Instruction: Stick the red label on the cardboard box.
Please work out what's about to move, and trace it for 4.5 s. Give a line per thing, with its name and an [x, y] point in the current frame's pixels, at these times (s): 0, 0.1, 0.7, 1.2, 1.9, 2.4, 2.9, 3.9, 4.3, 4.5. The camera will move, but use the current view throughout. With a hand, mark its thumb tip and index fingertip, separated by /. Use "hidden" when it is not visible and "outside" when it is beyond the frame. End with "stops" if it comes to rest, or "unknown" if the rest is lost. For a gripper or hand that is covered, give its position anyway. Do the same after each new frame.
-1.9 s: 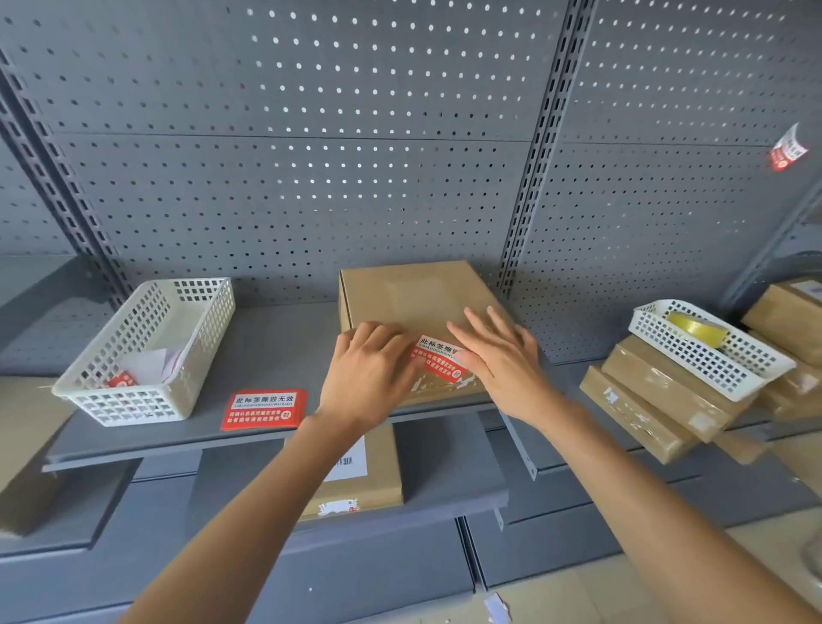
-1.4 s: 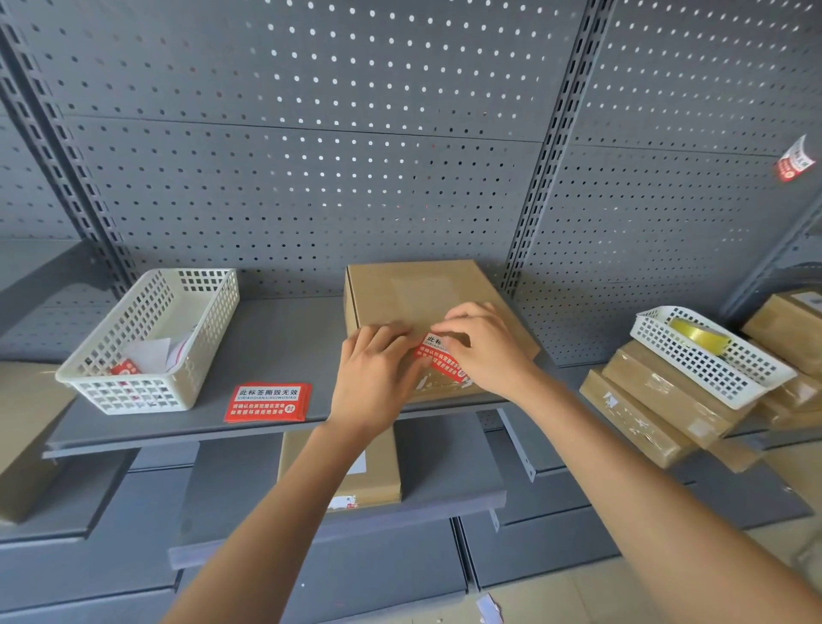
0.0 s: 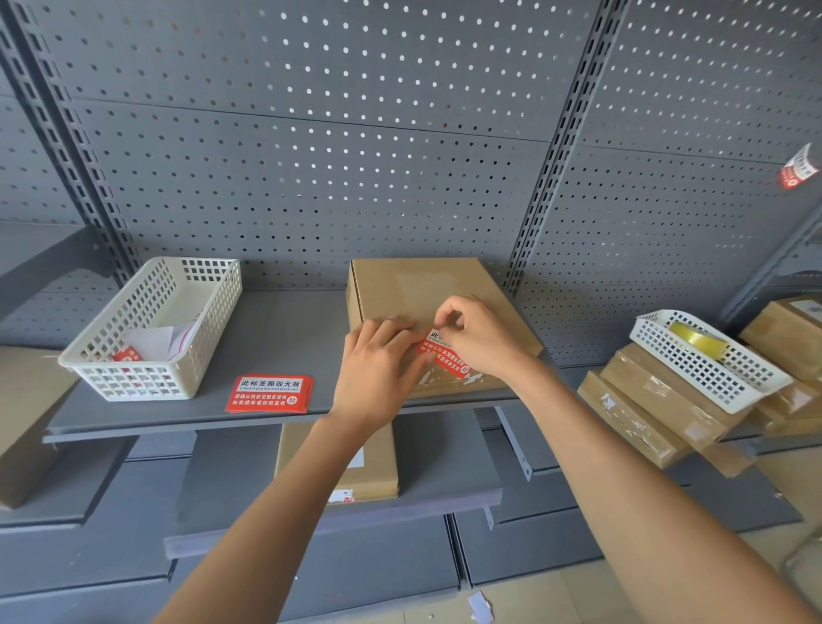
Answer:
left hand: [428, 351]/[417, 334] [428, 351]/[417, 334] [429, 352]/[419, 334] [430, 354]/[420, 335] [442, 345]/[420, 334] [432, 333]/[426, 340] [433, 331]/[426, 338] [432, 347]/[424, 345] stops
right hand: [447, 331]/[435, 329] [436, 330]/[430, 326] [437, 319]/[434, 331] [435, 327]/[428, 321] [435, 320]/[433, 325] [442, 318]/[439, 315] [466, 340]/[470, 345] [473, 350]/[478, 353] stops

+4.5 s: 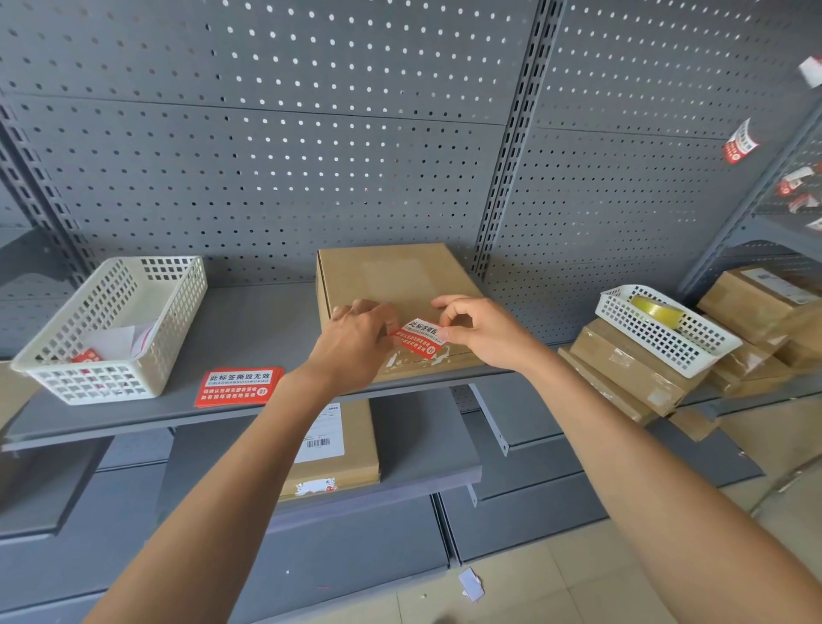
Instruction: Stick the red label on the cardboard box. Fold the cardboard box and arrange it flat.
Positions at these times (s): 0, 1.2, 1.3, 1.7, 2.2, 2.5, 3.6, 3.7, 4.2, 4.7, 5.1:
red and white label: [420, 340] [418, 336] [418, 337] [422, 334] [415, 322] [419, 314] [437, 367] [434, 365] [433, 331] [438, 272] [426, 247]
flat brown cardboard box: [399, 310] [399, 310] [399, 310] [399, 310] [399, 310] [399, 310] [405, 308] [404, 307] [411, 286] [414, 261] [407, 250]
left hand: [401, 330]/[391, 330] [402, 329]/[390, 326] [402, 329]/[391, 326] [397, 326]/[392, 321] [391, 321]/[382, 324] [393, 319]/[390, 332] [415, 365]/[415, 367] [411, 363]/[411, 364] [407, 328]/[412, 343] [406, 266]/[414, 282] [394, 241]/[398, 265]
right hand: [439, 334]/[444, 336] [427, 333]/[428, 331] [426, 334]/[429, 332] [428, 334]/[428, 335] [432, 329]/[432, 315] [445, 311]/[442, 317] [460, 364]/[459, 361] [455, 362]/[455, 360] [456, 328]/[454, 325] [463, 263]/[464, 266] [450, 233]/[450, 241]

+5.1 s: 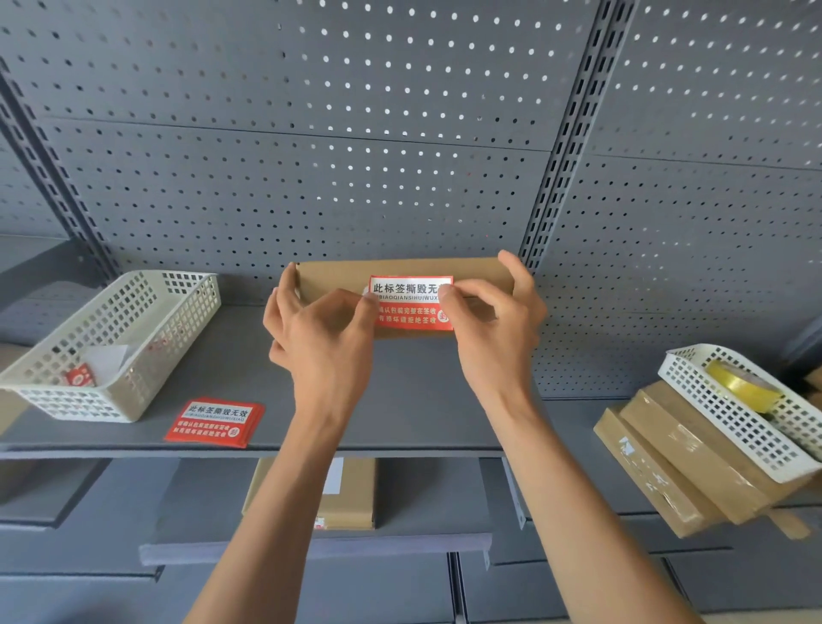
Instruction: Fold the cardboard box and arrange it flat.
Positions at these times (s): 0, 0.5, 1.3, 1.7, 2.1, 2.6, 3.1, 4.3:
red and white label: [411, 302] [406, 286] [403, 286] [404, 289] [404, 294] stops
left hand: [375, 291]/[377, 319] [368, 275]/[371, 306] [368, 272]/[368, 302] [369, 276]/[367, 308] [369, 280]/[340, 289] [395, 259]/[321, 257] [383, 260]/[324, 251] [379, 262]/[331, 255]
right hand: [444, 287]/[439, 298] [438, 272]/[434, 285] [431, 270]/[439, 290] [432, 275]/[444, 290] [440, 274]/[465, 239] [404, 262]/[448, 252] [424, 258]/[449, 249] [435, 261]/[451, 259]

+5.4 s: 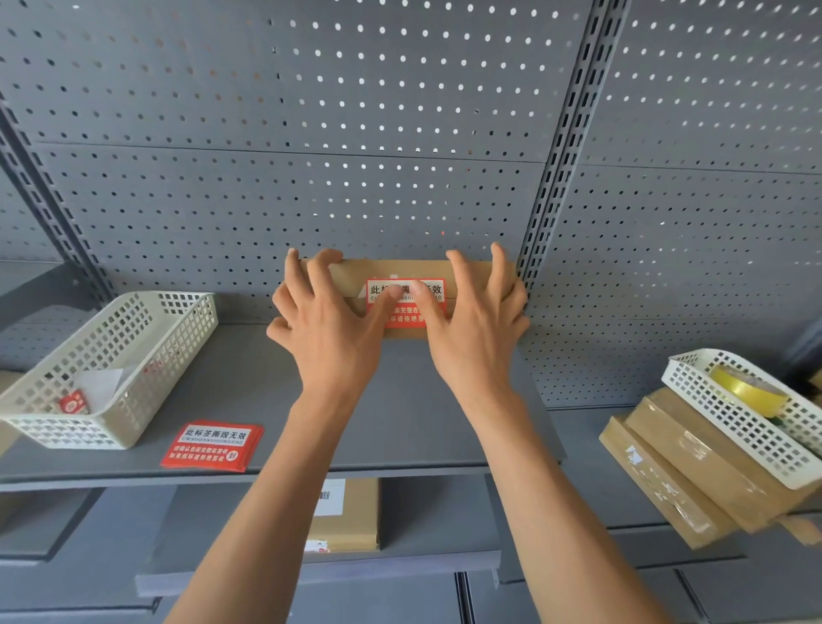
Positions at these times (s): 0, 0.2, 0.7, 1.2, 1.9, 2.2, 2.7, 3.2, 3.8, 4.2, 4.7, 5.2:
left hand: [397, 286]/[340, 257] [388, 287]/[339, 256] [378, 284]/[345, 257] [398, 292]/[344, 246] [366, 293]/[345, 245] [398, 305]/[345, 244] [370, 307]/[348, 247] [384, 305]/[346, 247] [380, 271]/[347, 251] [355, 271]/[345, 253] [375, 256]/[346, 259] [358, 252]/[347, 256]
right hand: [416, 284]/[453, 259] [428, 280]/[454, 255] [443, 277]/[454, 246] [410, 286]/[454, 236] [446, 286]/[458, 238] [403, 302]/[455, 236] [442, 302]/[460, 240] [426, 303]/[463, 240] [432, 272]/[458, 245] [463, 276]/[462, 242] [425, 252]/[455, 250] [451, 250]/[455, 244]

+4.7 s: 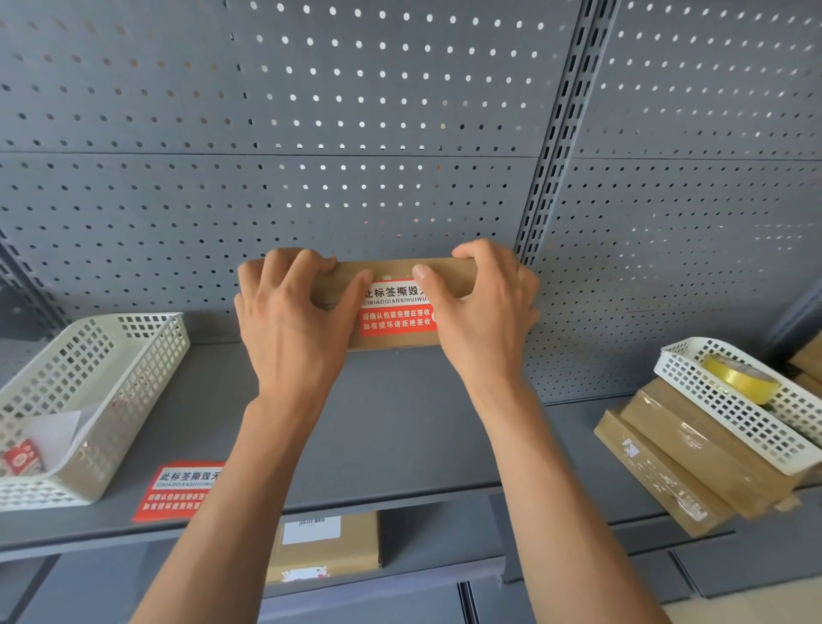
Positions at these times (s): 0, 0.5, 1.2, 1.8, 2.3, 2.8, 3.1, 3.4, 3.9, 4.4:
left hand: [366, 272]/[333, 275] [347, 268]/[334, 272] [365, 347]/[328, 265] [361, 333]/[331, 260] [354, 294]/[333, 251] [348, 283]/[335, 253] [334, 283]/[333, 251] [326, 285]/[332, 249] [359, 284]/[335, 253] [352, 287]/[334, 254]
right hand: [422, 265]/[453, 259] [449, 261]/[453, 253] [447, 335]/[460, 251] [435, 324]/[448, 249] [451, 293]/[449, 240] [433, 267]/[438, 239] [445, 265]/[440, 236] [427, 272]/[438, 238] [422, 283]/[438, 239] [439, 279]/[439, 240]

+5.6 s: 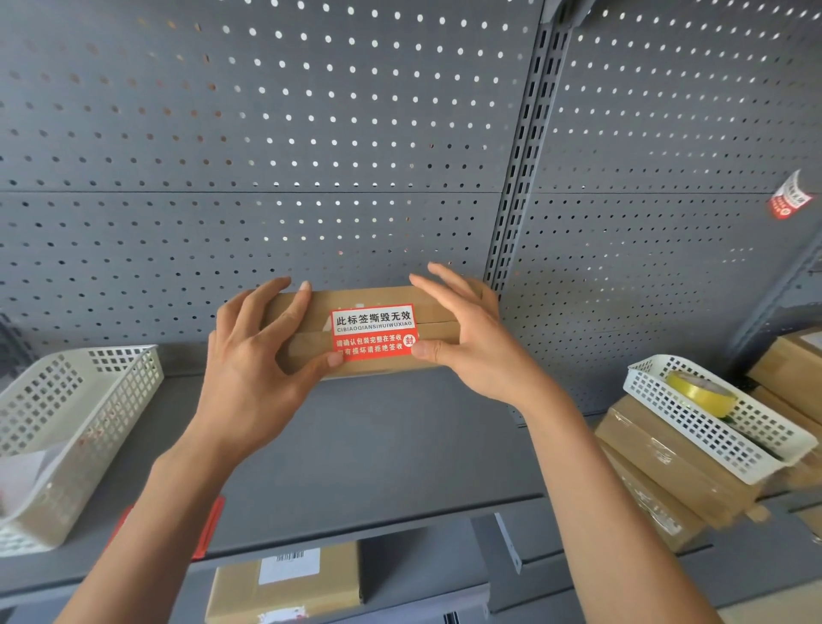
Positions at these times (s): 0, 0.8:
red and white label: [374, 333] [377, 467]
flat brown cardboard box: [369, 331] [369, 404]
left hand: [338, 354]/[307, 286] [326, 486]/[315, 435]
right hand: [414, 345]/[413, 273] [442, 468]/[417, 409]

